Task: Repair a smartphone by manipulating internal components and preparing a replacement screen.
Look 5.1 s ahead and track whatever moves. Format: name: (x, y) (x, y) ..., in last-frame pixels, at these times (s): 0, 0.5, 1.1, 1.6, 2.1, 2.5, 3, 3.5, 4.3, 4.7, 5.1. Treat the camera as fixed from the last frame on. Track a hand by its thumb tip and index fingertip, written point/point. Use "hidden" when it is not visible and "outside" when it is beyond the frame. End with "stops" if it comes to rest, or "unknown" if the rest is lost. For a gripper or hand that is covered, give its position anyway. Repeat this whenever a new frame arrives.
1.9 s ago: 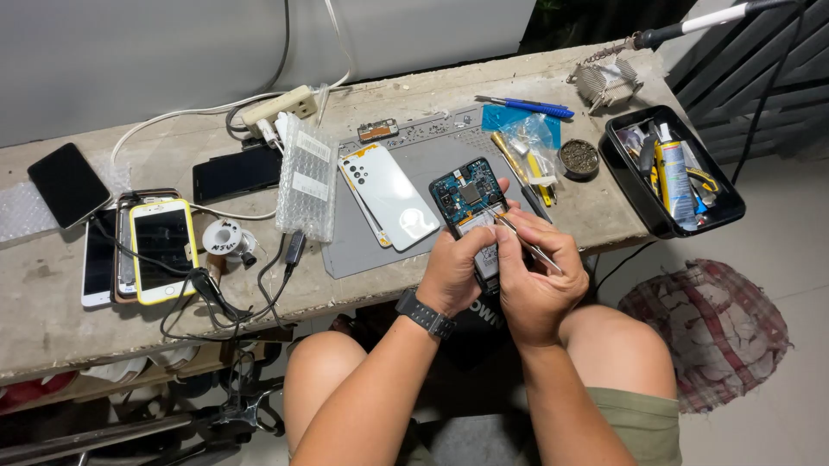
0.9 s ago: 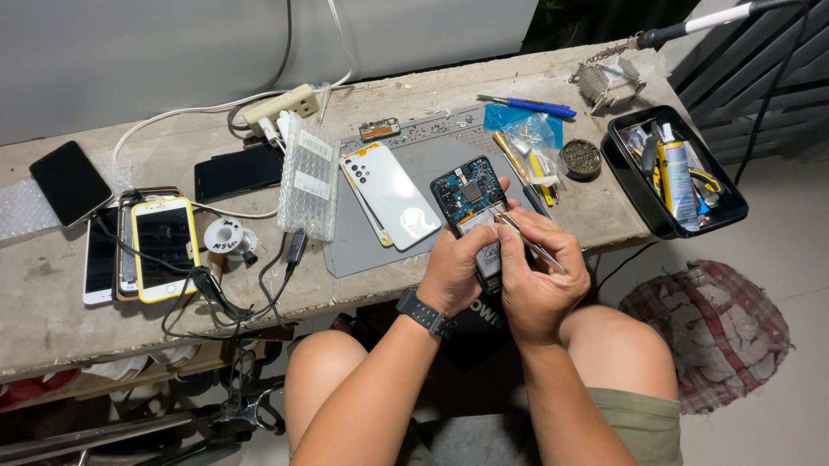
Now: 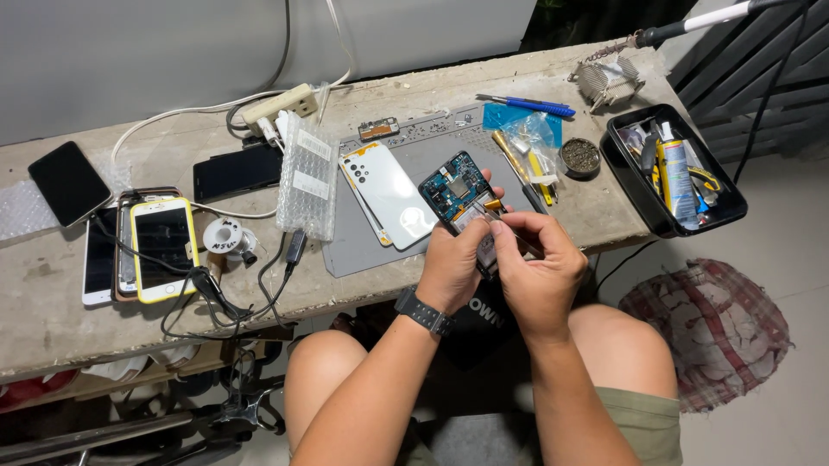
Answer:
opened smartphone with exposed circuit board: (468, 212) (467, 213) (469, 212) (469, 212) (469, 212) (469, 212) (469, 218) (470, 218) (469, 218) (475, 221) (501, 244)
silver tweezers: (513, 232) (512, 232) (513, 232) (513, 232) (513, 231) (513, 232) (526, 232) (540, 219) (551, 222) (581, 237) (587, 238)
left hand: (493, 223)/(485, 174) (495, 222)/(485, 173) (496, 222)/(486, 172) (497, 223)/(487, 173) (498, 223)/(488, 174) (497, 223)/(488, 173) (492, 219)/(489, 177) (491, 219)/(490, 177) (486, 214)/(489, 178) (497, 225)/(498, 183) (526, 265)/(536, 223)
right hand: (497, 221)/(503, 219) (496, 220)/(503, 220) (497, 219)/(505, 219) (498, 220)/(507, 221) (497, 220)/(507, 221) (496, 221)/(505, 222) (508, 220)/(521, 223) (540, 211)/(544, 208) (564, 233)/(557, 214) (571, 239)/(571, 217) (579, 238)/(578, 224)

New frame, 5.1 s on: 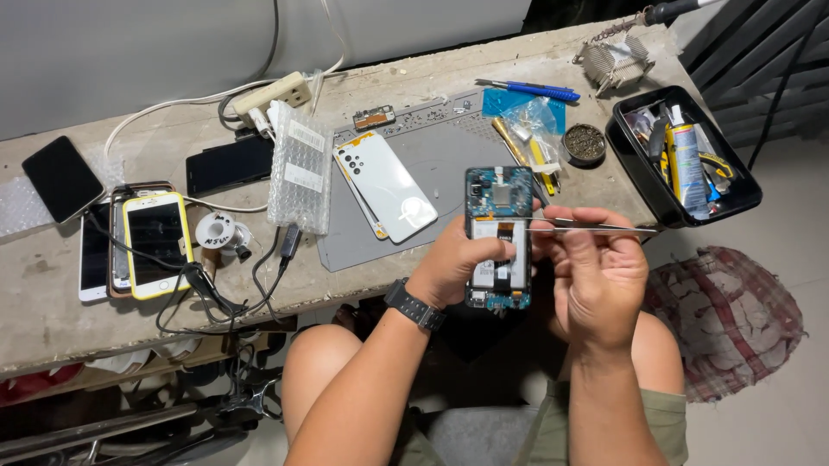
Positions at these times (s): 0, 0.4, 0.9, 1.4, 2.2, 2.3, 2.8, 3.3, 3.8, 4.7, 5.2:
opened smartphone with exposed circuit board: (499, 237) (512, 254) (510, 254) (510, 254) (510, 252) (509, 252) (508, 252) (507, 252) (506, 248) (492, 241) (484, 233)
silver tweezers: (589, 229) (598, 239) (588, 245) (588, 247) (587, 250) (587, 250) (582, 250) (579, 248) (634, 227) (606, 224) (600, 225)
left hand: (525, 258)/(535, 215) (528, 287)/(541, 258) (525, 284)/(538, 254) (529, 282)/(538, 253) (531, 284)/(536, 255) (526, 285)/(532, 256) (525, 282)/(533, 252) (519, 275)/(527, 247) (532, 287)/(533, 254) (519, 273)/(521, 239) (518, 251)/(515, 224)
right hand: (580, 230)/(581, 215) (559, 233)/(582, 228) (548, 234)/(569, 235) (552, 235)/(567, 234) (542, 238)/(562, 238) (540, 238)/(559, 237) (538, 240)/(558, 237) (532, 239)/(552, 236) (608, 223)/(623, 215) (590, 220)/(603, 209) (587, 224)/(582, 219)

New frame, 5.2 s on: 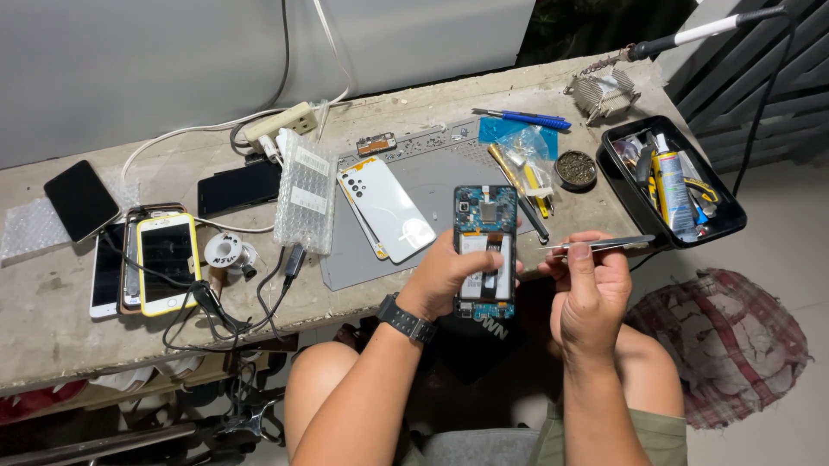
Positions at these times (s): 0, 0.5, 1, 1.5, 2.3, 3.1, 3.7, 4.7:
opened smartphone with exposed circuit board: (484, 251) (431, 215) (429, 215) (419, 223) (452, 216) (430, 216) (418, 202) (455, 210)
silver tweezers: (596, 245) (586, 256) (651, 313) (586, 407) (571, 320) (521, 176) (479, 192) hidden
left hand: (517, 268)/(514, 243) (386, 187)/(451, 169) (385, 185)/(449, 163) (374, 192)/(442, 170) (410, 180)/(478, 165) (457, 236)/(444, 170) (449, 223)/(436, 175) (464, 219)/(466, 194)
right hand: (583, 243)/(579, 239) (570, 251)/(564, 244) (621, 296)/(617, 282) (544, 368)/(547, 347) (551, 304)/(547, 293) (515, 198)/(515, 179) (481, 208)/(485, 191) (461, 211)/(457, 194)

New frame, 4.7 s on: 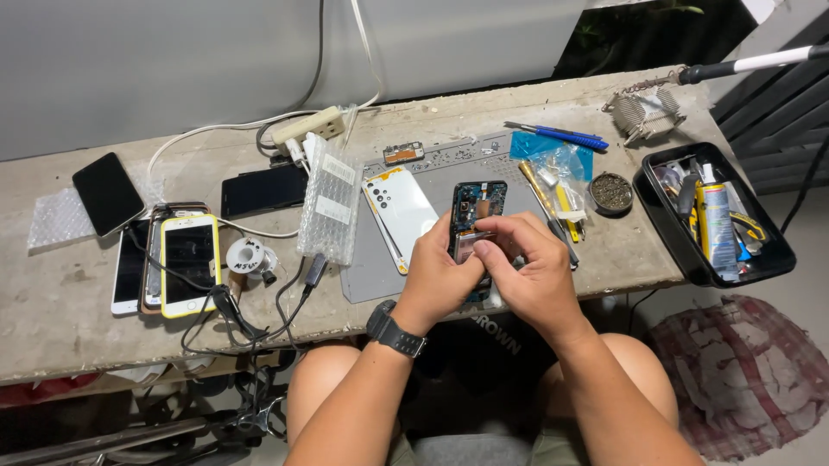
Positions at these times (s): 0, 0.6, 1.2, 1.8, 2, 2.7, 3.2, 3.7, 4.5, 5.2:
opened smartphone with exposed circuit board: (475, 237) (485, 234) (456, 221) (407, 214) (416, 217) (416, 213) (414, 209) stops
flat metal pry tool: hidden hidden hidden hidden (580, 226) (632, 213) (508, 242) (518, 222) (509, 244) (508, 236)
left hand: (484, 246)/(487, 221) (485, 252)/(493, 231) (479, 226)/(454, 196) (413, 208)/(410, 182) (430, 216)/(423, 184) (430, 214)/(416, 181) (431, 206)/(399, 171) (428, 215)/(382, 167) (380, 186)/(420, 172) (377, 184)/(427, 172)
right hand: (482, 240)/(478, 222) (484, 238)/(485, 228) (554, 208)/(544, 196) (596, 219)/(593, 211) (582, 229)/(582, 220) (686, 215)/(680, 201) (526, 236)/(512, 225) (495, 229)/(492, 224) (469, 245)/(481, 238) (478, 234)/(483, 230)

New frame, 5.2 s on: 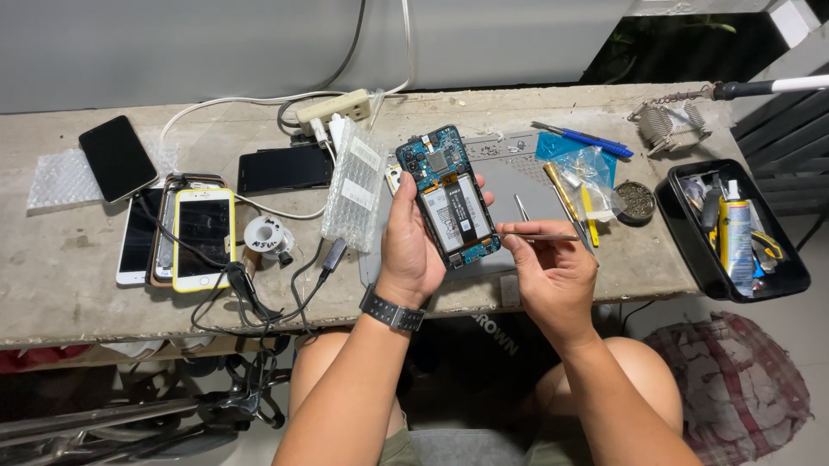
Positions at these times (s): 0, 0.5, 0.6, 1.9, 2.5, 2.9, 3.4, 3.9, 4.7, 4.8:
opened smartphone with exposed circuit board: (448, 198) (448, 200) (445, 201) (444, 209) (444, 204) (440, 203) (441, 199) (456, 203) (484, 214) (489, 212)
flat metal pry tool: (541, 237) (531, 244) (538, 245) (528, 261) (526, 261) (532, 259) (534, 257) (563, 226) (544, 233) (550, 234)
left hand: (410, 174)/(460, 166) (410, 177)/(462, 173) (404, 178)/(459, 172) (405, 183)/(459, 189) (409, 179)/(459, 184) (400, 175)/(452, 179) (399, 171)/(438, 172) (417, 190)/(429, 181) (447, 183)/(468, 190) (452, 189)/(474, 193)
right hand: (510, 232)/(516, 228) (503, 236)/(506, 232) (501, 239)/(510, 235) (491, 250)/(498, 254) (490, 244)/(495, 251) (491, 245)/(500, 247) (492, 244)/(504, 248) (544, 226)/(526, 234) (517, 234)/(514, 234) (521, 230)/(520, 227)

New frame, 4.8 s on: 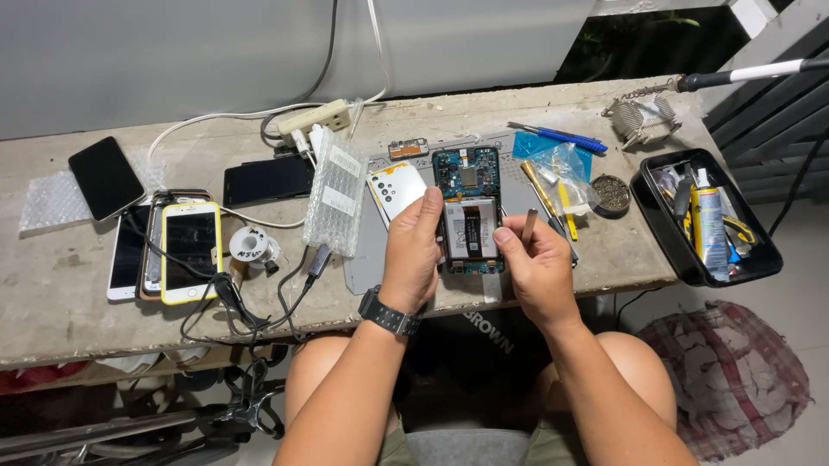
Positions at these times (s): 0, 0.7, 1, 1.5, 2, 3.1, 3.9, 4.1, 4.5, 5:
opened smartphone with exposed circuit board: (469, 211) (483, 206) (488, 205) (488, 211) (488, 201) (482, 207) (468, 218) (477, 219) stops
flat metal pry tool: (528, 229) (545, 220) (552, 218) (553, 219) (553, 223) (543, 234) (512, 246) (513, 247) (521, 243) (522, 223)
left hand: (432, 190)/(454, 193) (462, 207)/(469, 189) (462, 220)/(471, 189) (464, 223)/(472, 194) (498, 237)/(477, 184) (493, 229)/(469, 172) (472, 222)/(458, 191) (490, 235)/(468, 188) (480, 226)/(476, 187) (470, 212)/(470, 201)
right hand: (500, 227)/(499, 224) (515, 218)/(508, 216) (522, 215)/(516, 212) (517, 214)/(513, 213) (520, 216)/(512, 210) (513, 225)/(511, 217) (477, 254)/(496, 206) (475, 257)/(489, 202) (485, 251)/(492, 197) (497, 236)/(491, 205)

